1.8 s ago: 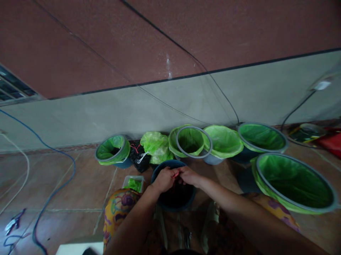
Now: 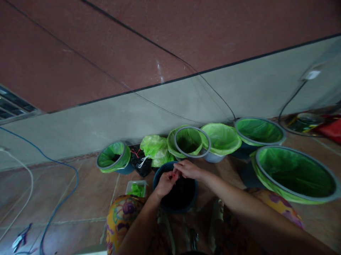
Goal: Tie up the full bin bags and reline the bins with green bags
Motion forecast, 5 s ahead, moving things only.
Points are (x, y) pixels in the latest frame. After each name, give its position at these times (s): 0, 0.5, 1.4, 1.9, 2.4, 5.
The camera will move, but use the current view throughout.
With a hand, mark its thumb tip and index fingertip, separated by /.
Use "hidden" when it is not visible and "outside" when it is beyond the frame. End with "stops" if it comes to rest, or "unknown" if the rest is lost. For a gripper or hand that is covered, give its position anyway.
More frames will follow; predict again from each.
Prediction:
black bin bag with red drawstring: (180, 191) (179, 191) (179, 193) (179, 192) (179, 192) (144, 140)
left hand: (179, 177)/(179, 180) (176, 174)/(177, 174) (171, 175)/(176, 172) (172, 174)/(174, 169) (173, 177)/(177, 175) (139, 150)/(132, 146)
right hand: (175, 167)/(175, 174) (178, 174)/(178, 176) (178, 177)/(173, 180) (175, 172)/(175, 177) unknown

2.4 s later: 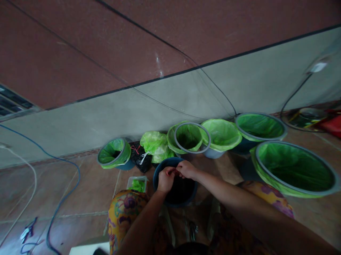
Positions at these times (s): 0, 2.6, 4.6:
black bin bag with red drawstring: (179, 187) (144, 136) (146, 143)
empty green bin bag: (137, 185) (137, 185) (129, 184)
left hand: (173, 172)/(176, 171) (138, 146)/(131, 142) (132, 188)/(132, 187)

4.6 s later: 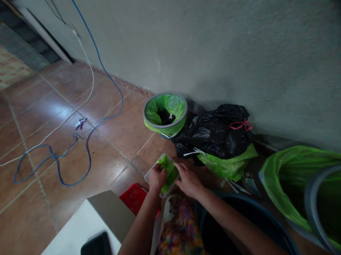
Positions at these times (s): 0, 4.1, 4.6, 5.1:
left hand: (164, 170)/(164, 167) outside outside unknown

